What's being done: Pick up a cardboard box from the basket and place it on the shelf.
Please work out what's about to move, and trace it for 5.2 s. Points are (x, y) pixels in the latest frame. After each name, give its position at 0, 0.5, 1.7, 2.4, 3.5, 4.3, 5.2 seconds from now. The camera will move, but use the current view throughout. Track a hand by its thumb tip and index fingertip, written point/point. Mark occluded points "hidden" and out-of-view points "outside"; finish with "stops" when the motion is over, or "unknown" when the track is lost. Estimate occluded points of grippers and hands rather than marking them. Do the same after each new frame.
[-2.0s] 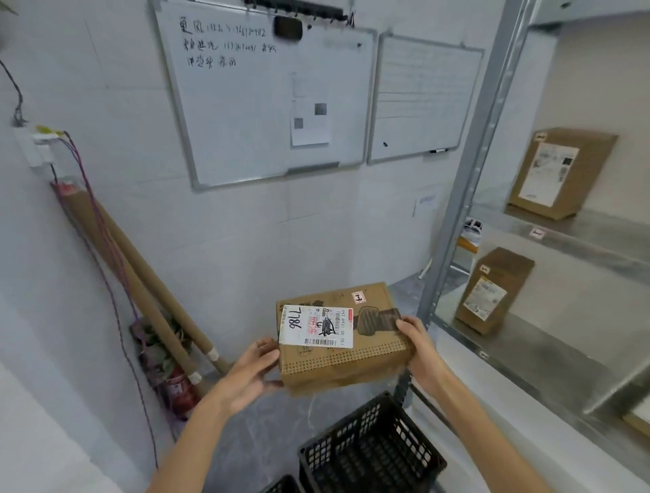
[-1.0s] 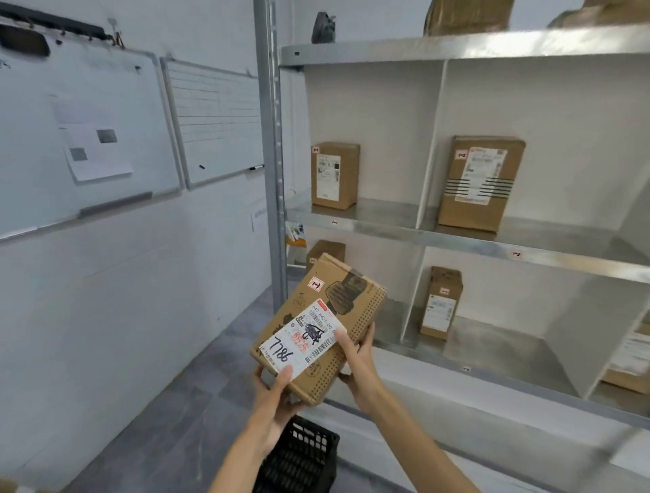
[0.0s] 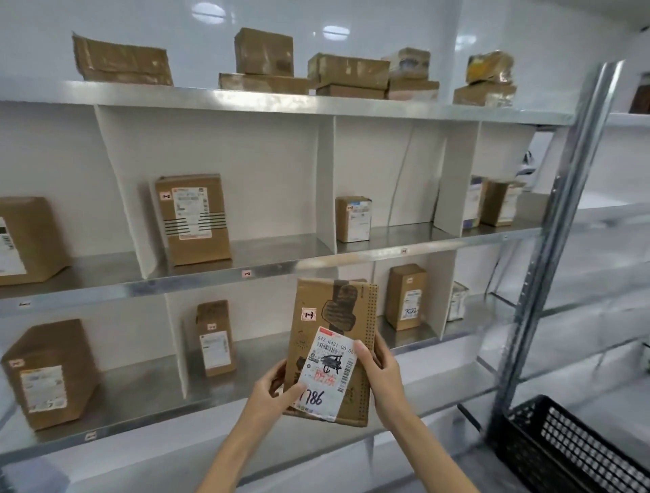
printed cardboard box marked 7786: (331, 351) (453, 325) (437, 200) (426, 201) (431, 200) (448, 196) hidden
left hand: (309, 385)/(294, 360) (430, 350)/(415, 330) (426, 218)/(409, 204) (418, 221)/(403, 209) (415, 210)/(397, 211) (403, 214)/(395, 211) outside
right hand: (352, 344)/(360, 326) (474, 320)/(472, 309) (450, 201)/(447, 196) (436, 202)/(433, 197) (442, 205)/(438, 201) (432, 211)/(425, 205) (312, 401)/(301, 418)

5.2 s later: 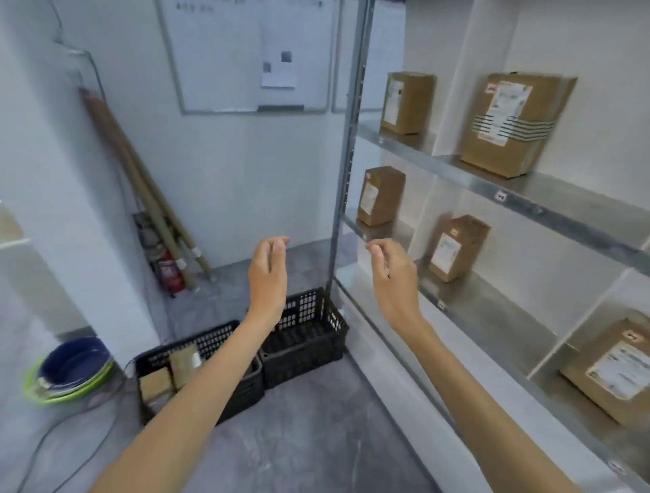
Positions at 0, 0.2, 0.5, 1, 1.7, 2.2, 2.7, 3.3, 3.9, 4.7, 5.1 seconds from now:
flat taped cardboard box with white label: (185, 364) (185, 364) (185, 364) (185, 364) (185, 364) (185, 364) (186, 357) (184, 318) (188, 162) (273, 170) (372, 199)
left hand: (279, 241)/(293, 241) (193, 260)/(210, 259) (116, 286)/(136, 281) (107, 269)/(122, 265) (110, 285)/(120, 286) (146, 324)/(154, 321) (187, 369)/(185, 360) (181, 327)/(174, 327) (178, 162)/(173, 160) (262, 145)/(272, 154) (338, 161)/(362, 182)
right hand: (377, 247)/(367, 251) (307, 255)/(297, 260) (248, 262)/(239, 268) (205, 250)/(198, 257) (170, 272)/(166, 277) (186, 305)/(182, 309) (200, 362)/(202, 361) (200, 320)/(197, 319) (206, 163)/(207, 159) (319, 145)/(328, 166) (440, 189)/(440, 210)

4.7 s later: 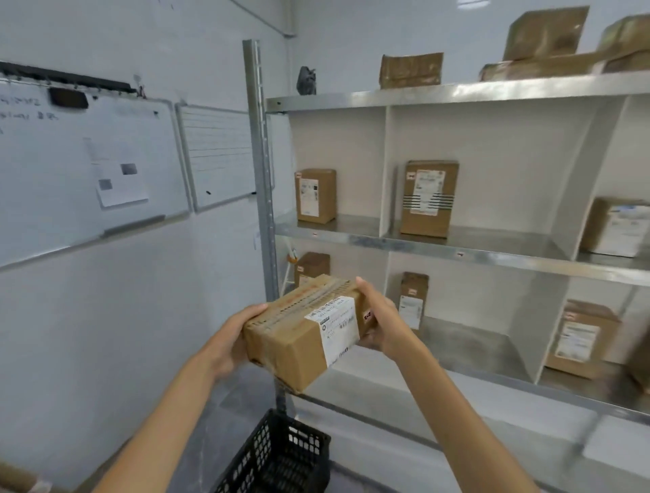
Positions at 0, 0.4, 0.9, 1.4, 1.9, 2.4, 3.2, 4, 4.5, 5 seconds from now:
flat taped cardboard box with white label: (308, 330) (467, 318) (596, 320) (637, 318) outside outside outside (578, 355) (523, 333) (483, 327)
left hand: (268, 304)/(284, 309) (411, 292)/(422, 300) (529, 279)/(547, 287) (568, 298)/(574, 299) (627, 334)/(580, 320) outside/(578, 270) outside/(613, 303) (523, 335)/(512, 324) (466, 313)/(477, 320) (454, 313)/(458, 316)
right hand: (353, 278)/(351, 294) (530, 285)/(518, 299) outside outside outside (643, 371)/outside outside (646, 354)/(633, 345) (566, 341)/(570, 327) (524, 330)/(522, 331)

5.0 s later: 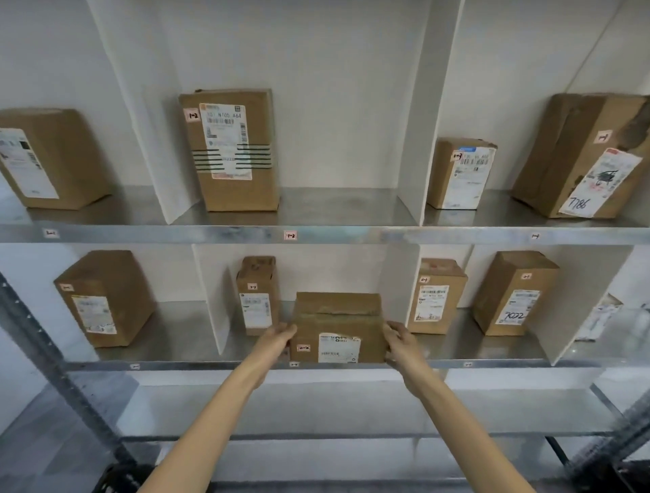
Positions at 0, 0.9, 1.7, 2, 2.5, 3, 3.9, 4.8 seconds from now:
flat taped cardboard box with white label: (337, 327) (332, 326) (334, 312) stops
left hand: (296, 325)/(301, 327) (304, 333)/(301, 330) (307, 318)/(302, 319) (297, 309)/(299, 317) (274, 314)/(282, 312) (49, 475)/(76, 465) unknown
right hand: (382, 325)/(380, 322) (365, 335)/(361, 330) (363, 320)/(362, 323) (363, 307)/(371, 320) (331, 308)/(330, 297) (151, 415)/(145, 388) outside outside

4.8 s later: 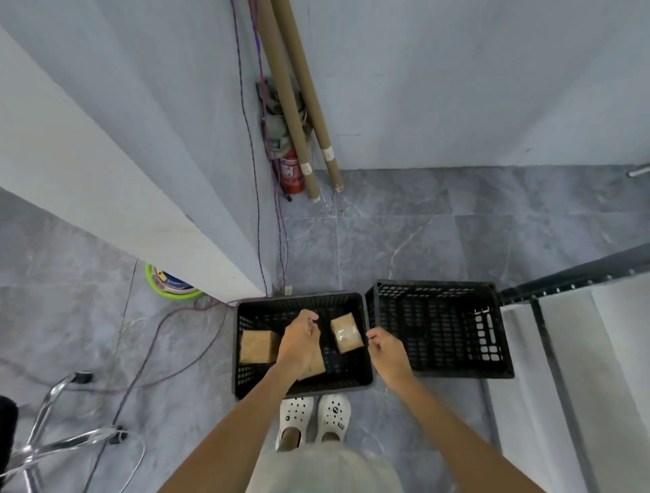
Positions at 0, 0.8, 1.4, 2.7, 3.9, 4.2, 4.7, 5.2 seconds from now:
narrow cardboard box with yellow-edged label: (346, 332) (344, 328) (349, 307) outside hidden hidden outside outside
left hand: (315, 324)/(318, 318) (321, 336)/(323, 332) (310, 315)/(311, 309) (556, 159)/(576, 137) outside outside outside outside
right hand: (371, 341)/(366, 338) (333, 345)/(353, 323) (374, 315)/(390, 310) unknown

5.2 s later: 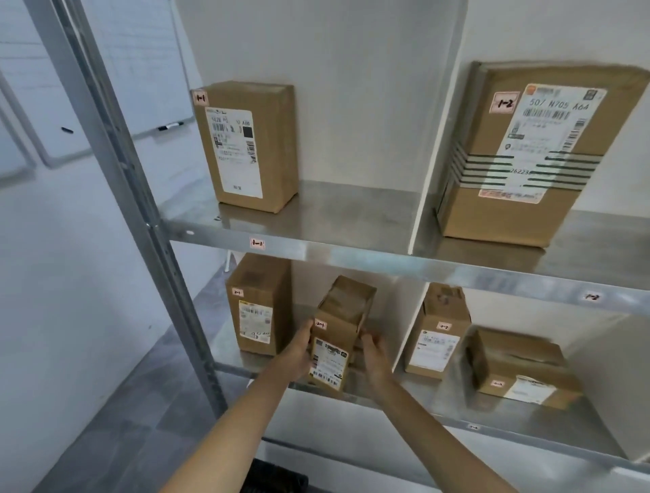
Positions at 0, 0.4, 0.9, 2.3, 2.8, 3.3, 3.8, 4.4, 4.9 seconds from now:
narrow cardboard box with yellow-edged label: (339, 331) (336, 313) (339, 311) (359, 380) hidden hidden hidden hidden hidden
left hand: (316, 318)/(328, 331) (320, 313)/(332, 320) (325, 306)/(340, 317) outside unknown
right hand: (361, 333)/(360, 336) (365, 315)/(358, 313) (369, 311)/(360, 304) outside outside outside outside outside outside

